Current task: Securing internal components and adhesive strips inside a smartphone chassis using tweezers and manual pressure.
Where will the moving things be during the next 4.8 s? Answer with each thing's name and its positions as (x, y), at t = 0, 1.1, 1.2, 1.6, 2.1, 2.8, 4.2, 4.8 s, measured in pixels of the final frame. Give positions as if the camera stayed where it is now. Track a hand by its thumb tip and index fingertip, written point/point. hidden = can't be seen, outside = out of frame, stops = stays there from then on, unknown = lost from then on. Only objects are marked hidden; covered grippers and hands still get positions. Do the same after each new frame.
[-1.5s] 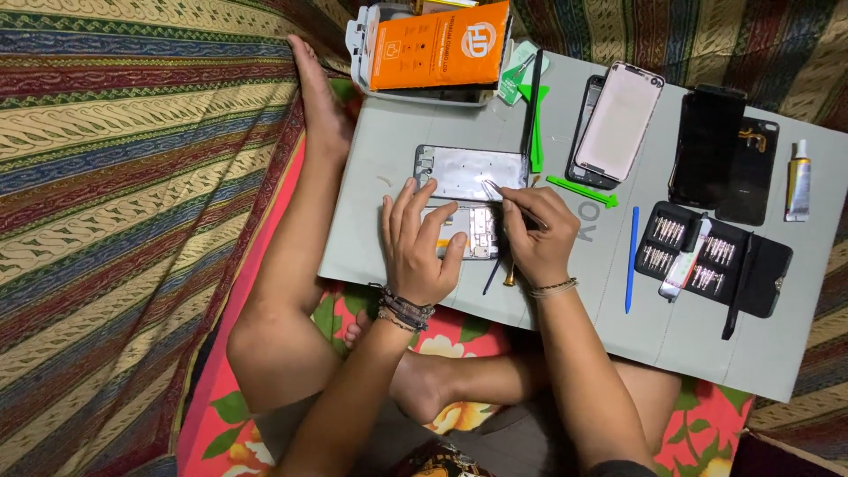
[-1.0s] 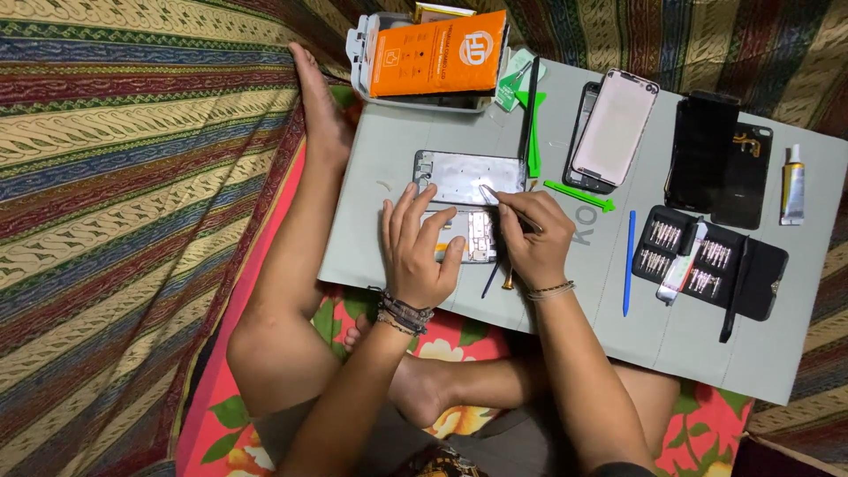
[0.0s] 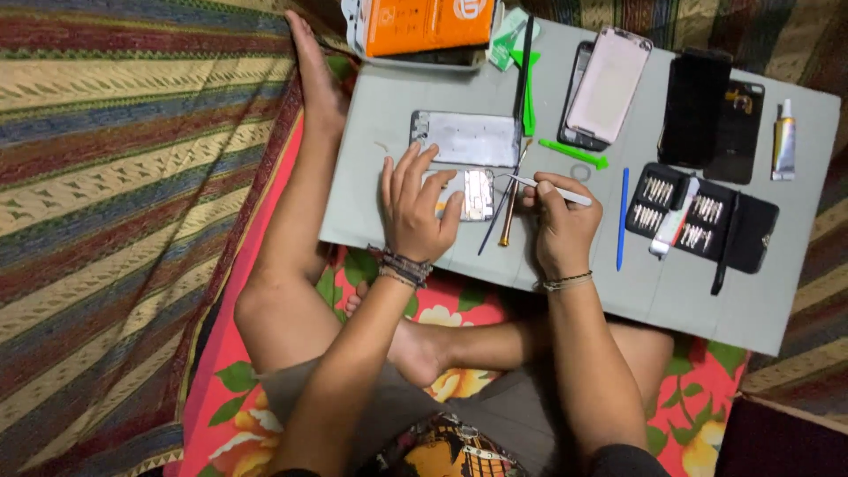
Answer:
silver metal tweezers: (549, 189) (524, 209) (523, 208) (522, 209) (521, 210) (533, 208) (538, 221) (543, 221)
left hand: (462, 189)/(455, 173) (459, 204)/(444, 179) (459, 204)/(444, 179) (465, 208)/(443, 179) (465, 209)/(442, 179) (461, 209)/(438, 177) (462, 204)/(458, 196) (460, 196)/(458, 191)
right hand: (544, 183)/(539, 178) (511, 207)/(508, 201) (510, 207)/(507, 201) (508, 206)/(506, 200) (507, 208)/(503, 201) (527, 204)/(522, 195) (530, 215)/(528, 206) (534, 215)/(531, 207)

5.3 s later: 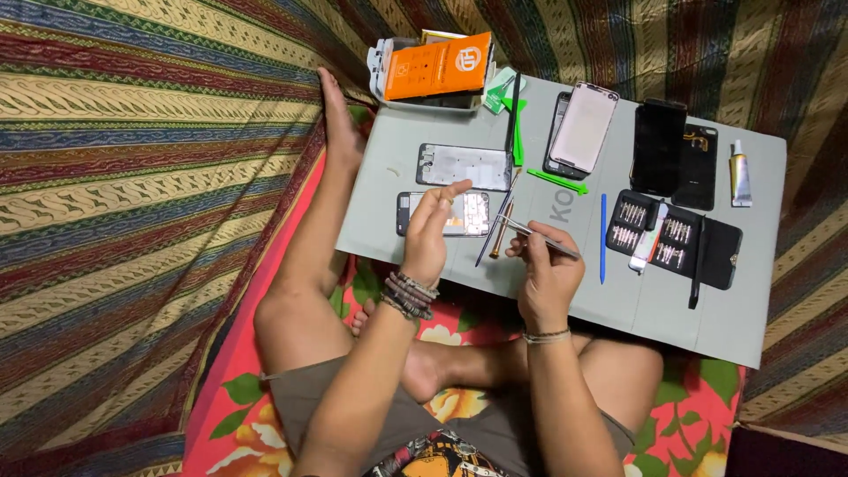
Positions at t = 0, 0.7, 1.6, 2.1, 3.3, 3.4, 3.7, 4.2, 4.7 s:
silver metal tweezers: (542, 240) (551, 295) (543, 296) (554, 298) (488, 241) stops
left hand: (443, 201)/(455, 210) (478, 235)/(491, 239) (479, 240)/(480, 245) (482, 251)/(485, 258) (463, 244)/(454, 223) stops
right hand: (534, 234)/(532, 227) (534, 294)/(547, 284) (529, 300)/(540, 291) (549, 294)/(550, 290) (477, 235)/(480, 235) stops

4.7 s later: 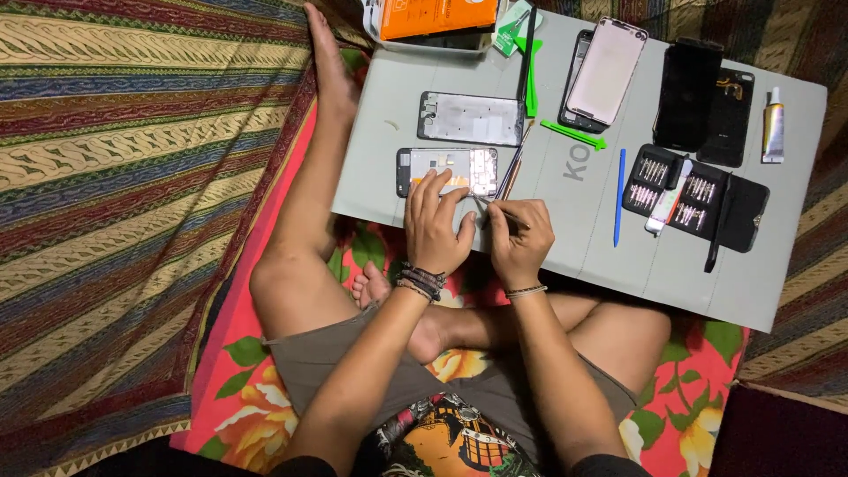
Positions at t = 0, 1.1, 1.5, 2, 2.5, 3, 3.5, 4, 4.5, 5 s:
silver metal tweezers: (502, 211) (499, 210) (499, 207) (521, 204) (533, 210) (541, 270) (528, 277) (527, 276) (545, 215) (503, 203)
left hand: (473, 212)/(466, 190) (473, 213)/(465, 192) (471, 215)/(464, 192) (469, 202)/(473, 190) (478, 205)/(483, 199) (471, 217)/(479, 212) (472, 224)/(481, 217) (480, 225)/(486, 218) (453, 200)/(459, 187) (458, 208)/(462, 190)
right hand: (491, 204)/(493, 205) (487, 204)/(490, 204) (484, 199)/(488, 199) (528, 195)/(523, 200) (537, 200)/(530, 205) (509, 259)/(524, 258) (503, 266)/(506, 266) (500, 269)/(508, 263) (532, 204)/(533, 206) (493, 198)/(495, 197)

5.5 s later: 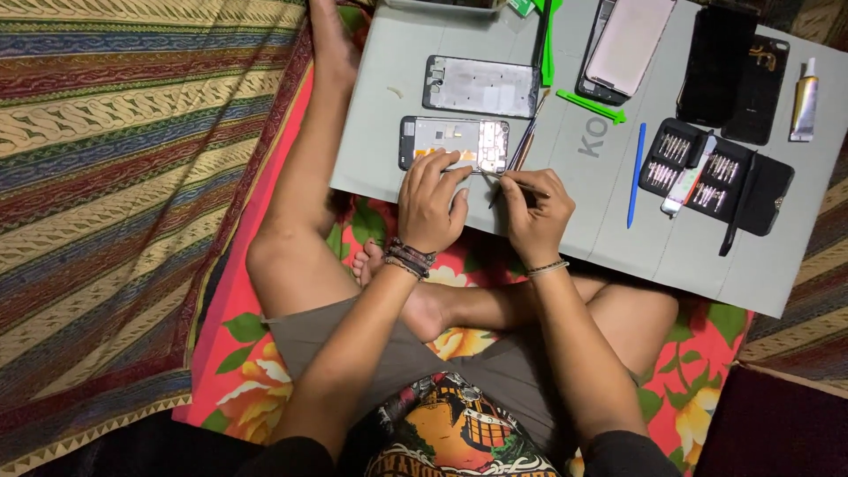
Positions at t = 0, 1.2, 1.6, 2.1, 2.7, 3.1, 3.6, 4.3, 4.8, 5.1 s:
silver metal tweezers: (514, 184) (514, 189) (541, 189) (548, 191) (553, 193) (549, 192) (571, 185) (569, 169) stops
small gold screwdriver: (522, 155) (522, 155) (522, 155) (522, 155) (522, 155) (522, 155) (522, 155) (522, 155) (537, 162) (544, 179)
right hand: (504, 176)/(505, 175) (508, 177)/(510, 176) (527, 173)/(527, 171) (530, 172)/(531, 172) (529, 173)/(529, 174) (526, 174)/(528, 173) (548, 168)/(546, 169) (527, 182)/(553, 163) (506, 185)/(504, 179) (534, 180)/(524, 172)

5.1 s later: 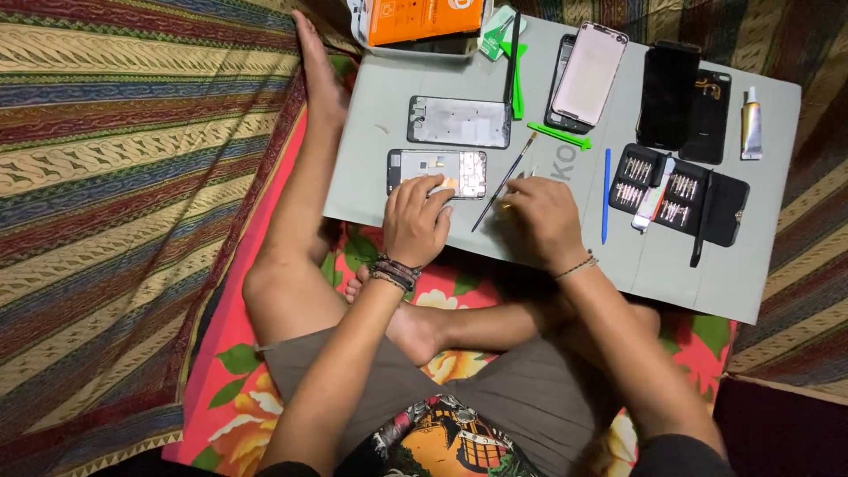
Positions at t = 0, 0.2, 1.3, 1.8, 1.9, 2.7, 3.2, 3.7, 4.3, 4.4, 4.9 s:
small gold screwdriver: (513, 197) (534, 185) (504, 185) (494, 185) (495, 184) (499, 191) (489, 181) (491, 180) (497, 185) stops
right hand: (511, 201)/(502, 195) (539, 186)/(563, 174) (517, 179)/(528, 168) (500, 177)/(499, 167) (505, 172)/(508, 164) (505, 188)/(520, 178) (500, 164)/(490, 153) (499, 175)/(507, 172) (510, 177)/(511, 173) (511, 177)/(513, 174) (504, 180)/(507, 177)

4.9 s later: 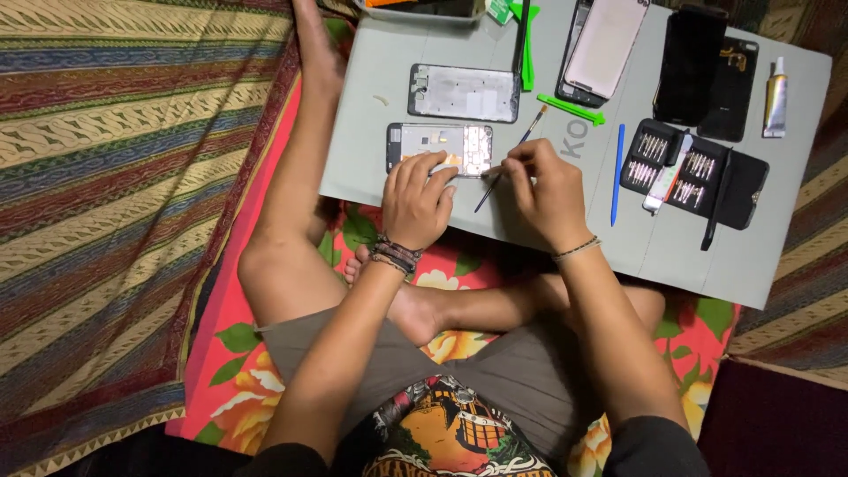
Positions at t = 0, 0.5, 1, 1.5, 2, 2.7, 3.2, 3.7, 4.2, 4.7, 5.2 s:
right hand: (511, 160)/(514, 156) (496, 151)/(505, 154) (504, 164)/(509, 150) (511, 177)/(512, 170) stops

